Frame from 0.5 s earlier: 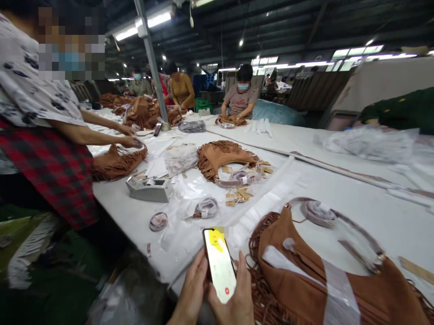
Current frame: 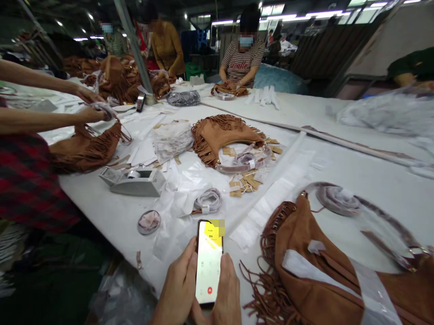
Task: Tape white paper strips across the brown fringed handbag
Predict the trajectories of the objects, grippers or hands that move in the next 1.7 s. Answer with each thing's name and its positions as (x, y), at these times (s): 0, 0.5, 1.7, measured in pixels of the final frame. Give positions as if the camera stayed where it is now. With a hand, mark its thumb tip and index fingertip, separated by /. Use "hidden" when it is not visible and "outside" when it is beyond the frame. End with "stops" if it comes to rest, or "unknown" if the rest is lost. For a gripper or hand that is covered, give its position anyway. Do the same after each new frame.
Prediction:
smartphone with lit screen: (209, 262) (209, 245) (225, 264)
left hand: (200, 251)/(199, 235) (197, 228)/(192, 214) (297, 277)/(276, 245)
right hand: (200, 286)/(225, 259) (200, 264)/(219, 241) unknown

